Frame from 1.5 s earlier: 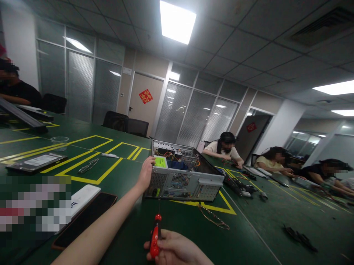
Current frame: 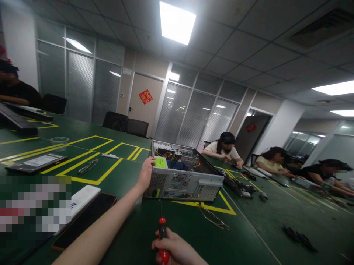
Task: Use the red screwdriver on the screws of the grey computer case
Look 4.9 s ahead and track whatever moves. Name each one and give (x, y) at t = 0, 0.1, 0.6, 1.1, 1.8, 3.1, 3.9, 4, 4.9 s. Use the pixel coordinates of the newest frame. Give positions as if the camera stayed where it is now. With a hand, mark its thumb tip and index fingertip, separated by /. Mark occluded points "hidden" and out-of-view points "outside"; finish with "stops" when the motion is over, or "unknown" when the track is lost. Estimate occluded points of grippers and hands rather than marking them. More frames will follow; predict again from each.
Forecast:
right hand: (153, 245)/(158, 233) (152, 245)/(156, 232) (159, 248)/(153, 228) (156, 234)/(159, 232) (157, 234)/(154, 233) (158, 240)/(152, 237) (157, 237)/(153, 235) (158, 245)/(151, 237) (154, 248)/(153, 242)

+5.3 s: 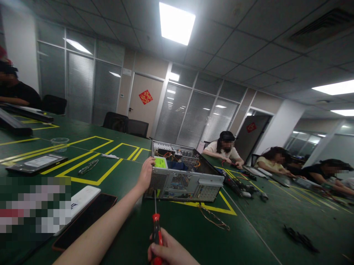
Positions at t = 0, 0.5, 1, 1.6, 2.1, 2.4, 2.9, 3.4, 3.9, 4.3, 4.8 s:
red and black screwdriver: (157, 225) (163, 211) (162, 210) (161, 210) (156, 208) (157, 205) (153, 207) (161, 202) (150, 205) (160, 203) (155, 204)
right hand: (151, 247)/(149, 238) (163, 222)/(156, 217) (162, 221)/(155, 215) (162, 219)/(154, 214) (162, 241)/(149, 221) (165, 222)/(155, 219) (152, 217)/(147, 215) (161, 206)/(156, 213) (154, 223)/(144, 213) (158, 212)/(154, 211) (156, 213)/(149, 210)

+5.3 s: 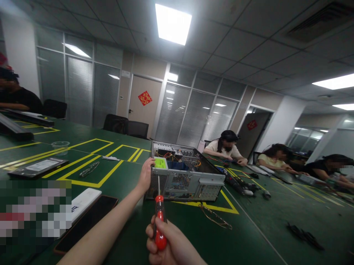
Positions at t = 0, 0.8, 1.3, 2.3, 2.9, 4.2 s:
red and black screwdriver: (160, 209) (157, 226) (157, 226) (157, 226) (159, 226) (169, 227)
right hand: (158, 217)/(153, 221) (145, 227)/(151, 237) (145, 226)/(151, 237) (144, 227)/(150, 236) (150, 217)/(153, 235) (170, 224)/(166, 234)

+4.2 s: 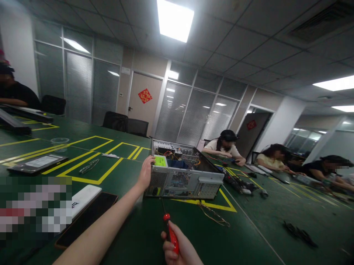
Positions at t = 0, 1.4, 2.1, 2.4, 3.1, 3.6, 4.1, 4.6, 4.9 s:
red and black screwdriver: (169, 224) (164, 227) (166, 226) (169, 223) (169, 224) (162, 225) (164, 208) (163, 207) (162, 203)
right hand: (169, 221)/(166, 230) (164, 223)/(159, 230) (166, 222)/(160, 226) (167, 221)/(168, 232) (165, 219)/(168, 230) (161, 219)/(155, 228) (164, 204)/(157, 210) (163, 202)/(160, 209) (164, 199)/(158, 208)

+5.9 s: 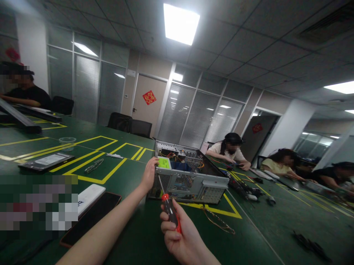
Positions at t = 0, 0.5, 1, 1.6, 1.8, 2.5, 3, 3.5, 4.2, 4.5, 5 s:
right hand: (171, 201)/(165, 206) (167, 201)/(158, 208) (167, 202)/(154, 207) (167, 202)/(157, 207) (168, 202)/(165, 209) (166, 204)/(164, 210) (168, 202)/(161, 208) (167, 203)/(158, 209) (168, 202)/(159, 209) (167, 200)/(166, 209) (166, 202)/(159, 208)

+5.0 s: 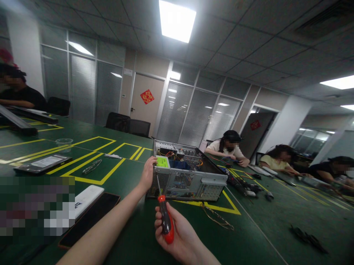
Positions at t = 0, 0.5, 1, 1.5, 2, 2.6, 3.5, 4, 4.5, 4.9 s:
red and black screwdriver: (163, 208) (172, 208) (173, 206) (173, 206) (170, 208) (170, 206) (185, 206) (187, 192) stops
right hand: (165, 201)/(158, 207) (174, 204)/(166, 207) (176, 201)/(168, 204) (176, 201)/(168, 204) (173, 203)/(165, 207) (171, 198)/(164, 207) (181, 217)/(180, 199) (190, 202)/(184, 192) (187, 198)/(185, 182) (186, 196)/(183, 186)

